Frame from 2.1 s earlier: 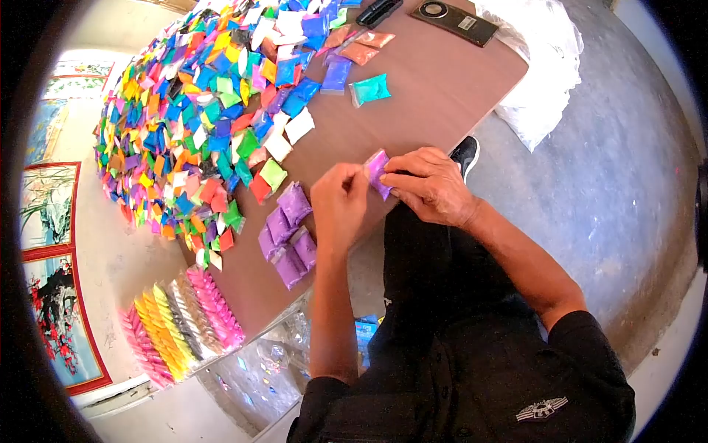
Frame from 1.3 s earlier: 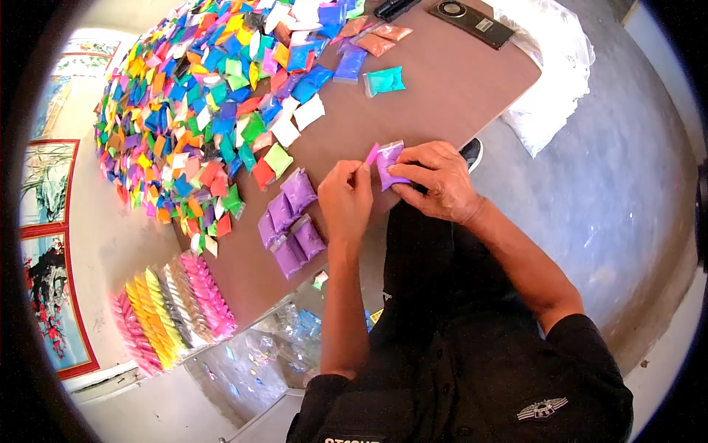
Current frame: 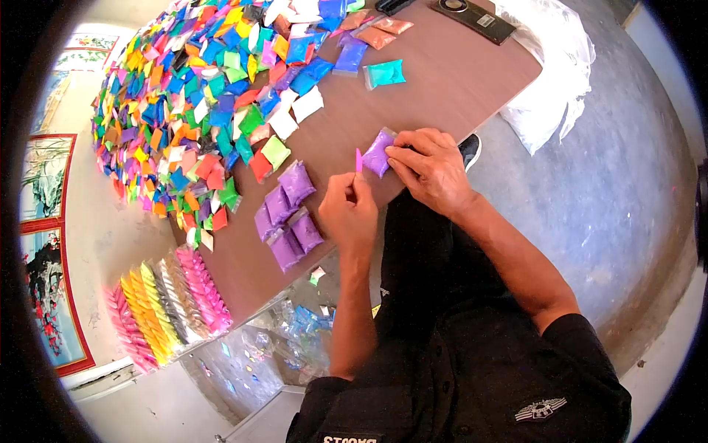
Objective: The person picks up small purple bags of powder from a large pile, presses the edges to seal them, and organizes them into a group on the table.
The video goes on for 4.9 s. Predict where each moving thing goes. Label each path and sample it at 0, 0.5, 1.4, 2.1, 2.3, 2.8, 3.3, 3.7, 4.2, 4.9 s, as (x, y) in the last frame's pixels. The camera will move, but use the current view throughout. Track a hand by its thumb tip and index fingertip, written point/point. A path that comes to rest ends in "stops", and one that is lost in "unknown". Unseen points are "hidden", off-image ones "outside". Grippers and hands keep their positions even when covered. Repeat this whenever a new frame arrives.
small purple bag: (379, 153) (378, 153) (380, 151) (394, 157) stops
pink plastic tool: (358, 164) (358, 162) (369, 143) (376, 137) (386, 137) (393, 131) (387, 144) (386, 147) (388, 165) (353, 154)
left hand: (362, 175)/(360, 181) (359, 174)/(358, 180) (361, 153)/(357, 156) (365, 146)/(363, 147) (374, 147)/(371, 149) (382, 134)/(379, 134) (379, 151)/(373, 151) (378, 151)/(372, 152) (381, 172)/(375, 175) (348, 168)/(345, 170)
right hand: (397, 162)/(394, 151) (397, 163)/(395, 152) (398, 161)/(395, 150) (404, 177)/(401, 157) stops

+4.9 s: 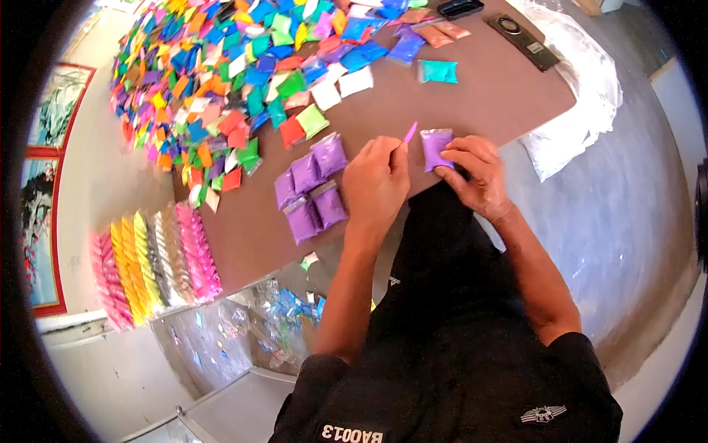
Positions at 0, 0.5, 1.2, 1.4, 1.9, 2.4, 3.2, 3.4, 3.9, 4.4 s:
small purple bag: (437, 150) (402, 156) (321, 205) stops
pink plastic tool: (409, 134) (246, 218) (250, 220) (251, 219) (251, 220) (259, 220) (259, 231) stops
left hand: (398, 147)/(393, 149) (245, 227)/(246, 228) (244, 229)/(245, 231) (245, 230)/(246, 231) (245, 231)/(245, 232) (249, 229)/(247, 230) (237, 86)/(215, 71) (247, 67)/(238, 53) (283, 34)/(268, 25) (226, 100)/(219, 90)
right hand: (443, 170)/(448, 155) (407, 173)/(410, 159) (329, 222)/(324, 213) (326, 222)/(321, 213) (331, 223)/(322, 209) (362, 184)/(357, 172) (366, 171)/(360, 164) stops

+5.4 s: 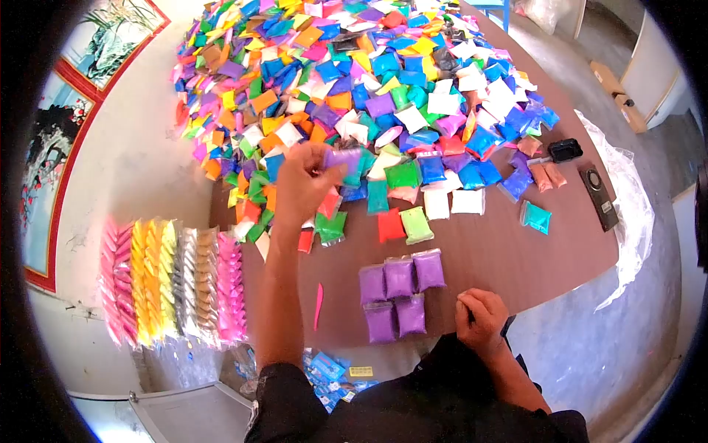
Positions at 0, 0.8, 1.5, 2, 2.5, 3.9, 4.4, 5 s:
small purple bag: (342, 162) (432, 373) (439, 369) (452, 369) (456, 372) (454, 379) stops
left hand: (342, 169)/(332, 156) (431, 366)/(429, 363) (434, 366)/(431, 365) (451, 372)/(444, 374) (460, 376)/(454, 376) (449, 368)/(452, 368) (450, 369)/(448, 372) (450, 369)/(448, 375)
right hand: (463, 302)/(464, 298) (438, 378)/(433, 366) (444, 371)/(439, 366) (456, 363)/(451, 357) (459, 360)/(449, 360) (457, 361)/(451, 366) stops

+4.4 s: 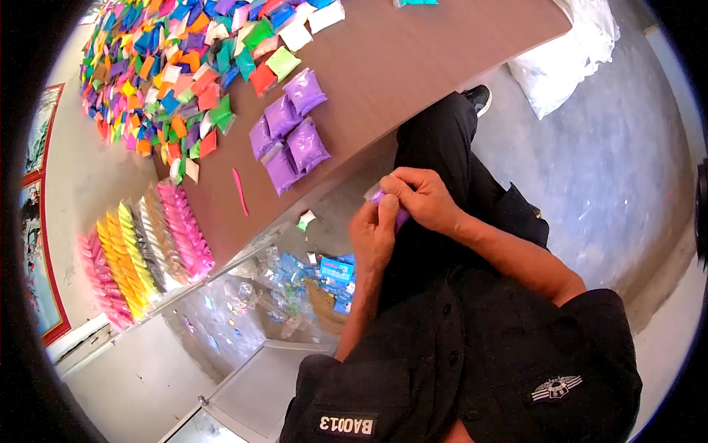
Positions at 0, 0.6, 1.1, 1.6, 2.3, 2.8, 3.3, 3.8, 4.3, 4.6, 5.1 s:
left hand: (386, 197)/(394, 205) (382, 196)/(392, 208) (372, 194)/(380, 200) (367, 197)/(372, 201) (363, 201)/(368, 202) (366, 201)/(367, 204) (362, 204)/(366, 209) (362, 204)/(367, 214) (363, 205)/(368, 209) (372, 209)/(374, 212) (390, 215)/(390, 211)
right hand: (387, 180)/(389, 195) (387, 182)/(387, 197) (387, 187)/(380, 191) (381, 208)/(376, 198) (384, 214)/(385, 212) (382, 214)/(383, 212) (380, 213)/(383, 213) (381, 209)/(386, 217) (386, 202)/(384, 211) (391, 202)/(383, 199) (401, 205)/(390, 200)

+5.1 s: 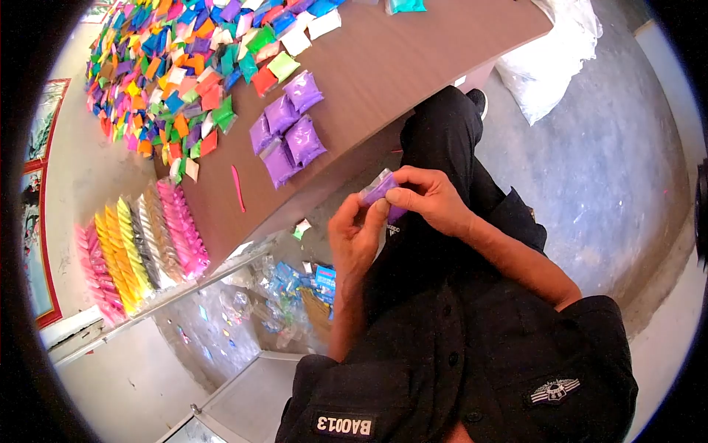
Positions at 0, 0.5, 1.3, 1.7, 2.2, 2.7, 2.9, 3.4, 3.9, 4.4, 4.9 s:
small purple bag: (383, 194) (396, 181) (401, 184) (401, 189) (399, 190) (396, 191) (394, 193) (387, 192) (386, 184) stops
left hand: (382, 204)/(382, 201) (399, 201)/(397, 206) (403, 197)/(401, 200) (400, 198)/(396, 204) (388, 194)/(389, 198) (386, 192)/(388, 194) (386, 197)/(386, 198) (383, 199)/(385, 204) (385, 197)/(386, 203) stops
right hand: (392, 193)/(382, 189) (395, 182)/(385, 178) (399, 182)/(391, 178) (397, 185)/(388, 181) (394, 189)/(388, 184) (394, 182)/(386, 180) (391, 188)/(385, 188) (388, 185)/(383, 186) (393, 181)/(387, 182) stops

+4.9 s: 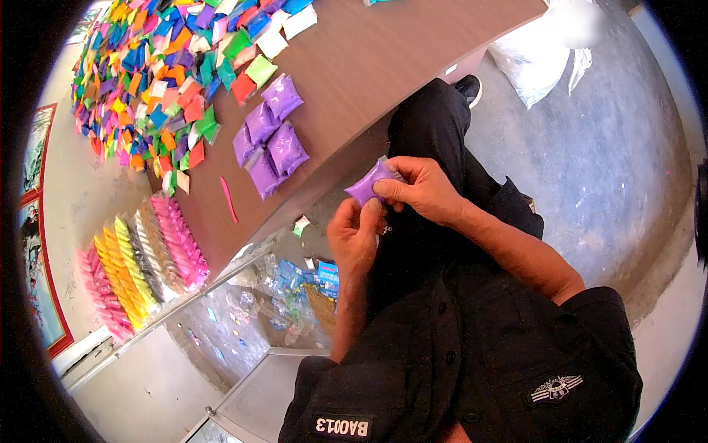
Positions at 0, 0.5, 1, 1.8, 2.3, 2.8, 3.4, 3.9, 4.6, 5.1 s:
small purple bag: (372, 185) (373, 192) (377, 192) (374, 198) (373, 202) (362, 216) (357, 231) (360, 215) (360, 202) (360, 198)
left hand: (374, 201)/(377, 204) (361, 196)/(364, 197) (363, 196)/(363, 194) (366, 200)/(367, 197) (364, 202)/(366, 200) (355, 213)/(358, 217) (342, 225)/(346, 219) (357, 221)/(360, 218) (358, 214)/(366, 222) (360, 211)/(366, 219)
right hand: (378, 188)/(375, 186) (378, 194)/(374, 188) (381, 191)/(375, 179) (378, 198)/(370, 188) (378, 197)/(374, 187) (364, 212)/(362, 206) (356, 222)/(354, 216) (364, 206)/(359, 201) (368, 206)/(357, 193) (369, 204)/(358, 190)

